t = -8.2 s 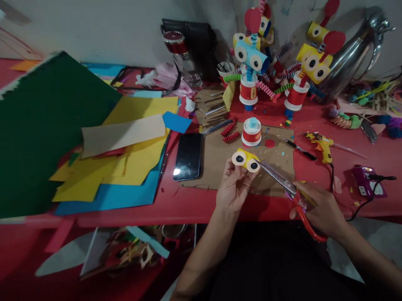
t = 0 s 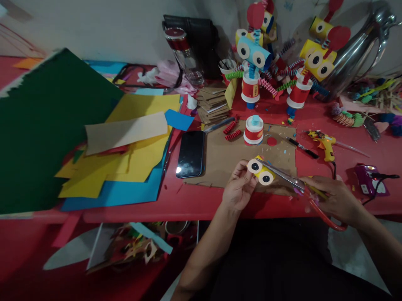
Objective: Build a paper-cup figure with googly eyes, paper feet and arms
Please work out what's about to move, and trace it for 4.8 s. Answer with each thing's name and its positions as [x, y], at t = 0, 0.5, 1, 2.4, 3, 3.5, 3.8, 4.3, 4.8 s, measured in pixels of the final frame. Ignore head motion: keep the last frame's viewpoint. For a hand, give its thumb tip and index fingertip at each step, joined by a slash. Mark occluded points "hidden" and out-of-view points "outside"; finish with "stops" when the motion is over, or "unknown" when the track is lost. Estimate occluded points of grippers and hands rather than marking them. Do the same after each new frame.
yellow paper roll head with eyes: [261, 171] [259, 172] [252, 171] [254, 178] [252, 177] [251, 176] [250, 175] [249, 175] [246, 178]
scissors with red and yellow handles: [301, 186] [302, 187] [302, 184] [302, 188] [302, 190] [304, 189] [305, 190] [308, 181] [303, 188]
left hand: [255, 171]/[248, 168] [252, 168]/[248, 164] [247, 160]/[250, 146] [253, 163]/[260, 152] [252, 165]/[261, 157] [248, 168]/[260, 154] [246, 168]/[259, 154] [245, 168]/[259, 159] [246, 164]/[256, 171]
right hand: [299, 202]/[290, 182] [302, 198]/[292, 182] [297, 200]/[295, 180] [301, 200]/[290, 185] [305, 196]/[289, 184] [312, 196]/[290, 182] [314, 195]/[291, 183] [307, 200]/[300, 179] [310, 201]/[292, 189]

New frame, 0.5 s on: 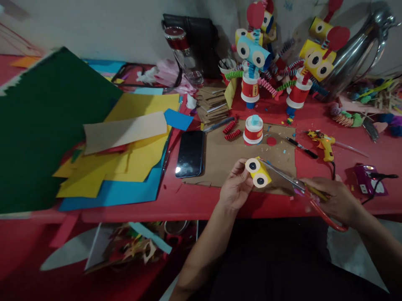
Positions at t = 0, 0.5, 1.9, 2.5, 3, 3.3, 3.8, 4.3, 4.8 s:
yellow paper roll head with eyes: [258, 172] [251, 171] [253, 178] [252, 177] [251, 175] [250, 175] [248, 175] [245, 178] [246, 180]
left hand: [251, 168]/[247, 164] [247, 160]/[250, 146] [253, 163]/[259, 152] [252, 165]/[261, 157] [247, 168]/[259, 154] [246, 167]/[259, 154] [245, 168]/[258, 159] [245, 164]/[256, 171] [248, 165]/[261, 171]
right hand: [301, 198]/[291, 182] [296, 200]/[295, 180] [300, 199]/[290, 185] [304, 196]/[289, 184] [311, 196]/[289, 182] [314, 195]/[291, 183] [306, 199]/[300, 179] [309, 201]/[292, 188] [301, 203]/[291, 193]

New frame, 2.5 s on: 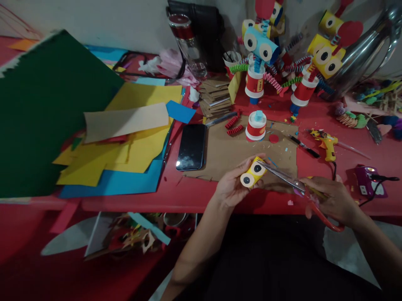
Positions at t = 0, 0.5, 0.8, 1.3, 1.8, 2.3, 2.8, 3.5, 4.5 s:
yellow paper roll head with eyes: [253, 173] [252, 172] [251, 171] [250, 171] [246, 174] [247, 175] [248, 176] [246, 166] [244, 149]
scissors with red and yellow handles: [301, 188] [304, 188] [304, 188] [309, 180] [303, 186] [303, 189] [304, 190] [303, 175] [297, 171]
left hand: [254, 161]/[263, 153] [249, 164]/[261, 150] [248, 163]/[261, 151] [246, 164]/[260, 156] [247, 160]/[257, 167] [250, 161]/[262, 168] [251, 161]/[261, 168] [244, 158]/[247, 155] [242, 156]/[235, 157]
right hand: [304, 194]/[289, 182] [311, 194]/[290, 180] [314, 193]/[292, 181] [307, 198]/[301, 177] [309, 199]/[292, 186] [301, 201]/[291, 191] [307, 193]/[290, 185] [306, 185]/[296, 177] [300, 180]/[295, 169]

